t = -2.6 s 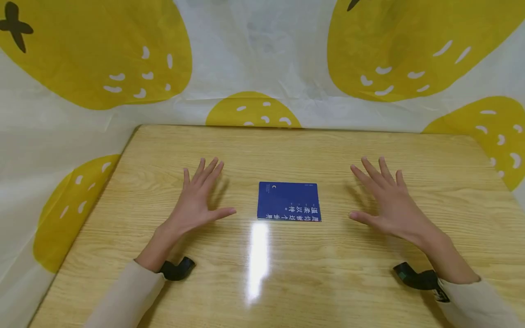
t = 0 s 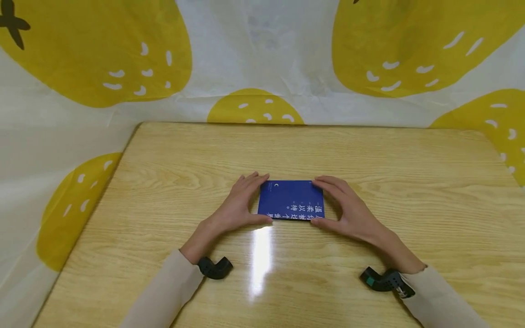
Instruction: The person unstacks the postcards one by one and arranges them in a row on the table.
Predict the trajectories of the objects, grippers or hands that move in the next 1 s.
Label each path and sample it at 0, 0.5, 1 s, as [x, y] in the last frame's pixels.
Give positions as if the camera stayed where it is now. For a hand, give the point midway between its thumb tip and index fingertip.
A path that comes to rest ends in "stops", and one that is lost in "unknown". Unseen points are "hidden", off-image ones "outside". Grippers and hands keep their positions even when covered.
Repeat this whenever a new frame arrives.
blue postcard: [291, 200] [286, 196] [273, 186]
left hand: [275, 200] [270, 194] [254, 185]
right hand: [319, 202] [317, 201] [304, 191]

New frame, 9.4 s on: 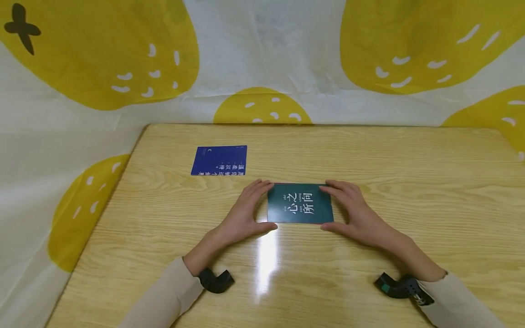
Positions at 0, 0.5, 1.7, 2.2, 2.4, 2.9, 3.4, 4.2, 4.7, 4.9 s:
dark green postcard with four large characters: [299, 203] [299, 203] [300, 202] [301, 201] [301, 201] [301, 199] [301, 194] [294, 168] [292, 160] [290, 159]
left hand: [280, 206] [280, 205] [281, 201] [283, 203] [282, 202] [282, 200] [281, 200] [273, 174] [273, 167] [272, 167]

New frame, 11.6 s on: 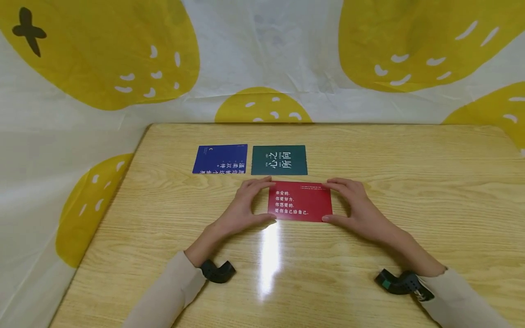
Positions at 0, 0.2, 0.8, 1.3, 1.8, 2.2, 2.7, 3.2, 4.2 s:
red postcard: [300, 201] [300, 201] [300, 201] [300, 201] [300, 200] [300, 200] [302, 199] [309, 193] [332, 175]
left hand: [281, 201] [281, 203] [281, 203] [282, 204] [283, 204] [284, 207] [284, 204] [288, 198] [313, 179]
right hand: [329, 203] [329, 203] [328, 203] [329, 202] [327, 202] [326, 203] [327, 206] [337, 203] [363, 184]

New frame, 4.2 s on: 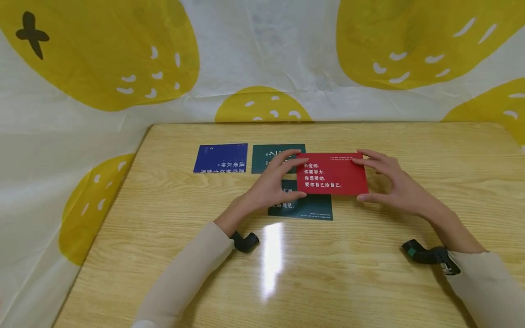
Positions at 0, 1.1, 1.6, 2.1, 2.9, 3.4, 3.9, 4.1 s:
red postcard: [331, 173] [338, 158] stops
left hand: [312, 178] [322, 159] stops
right hand: [363, 181] [367, 162] stops

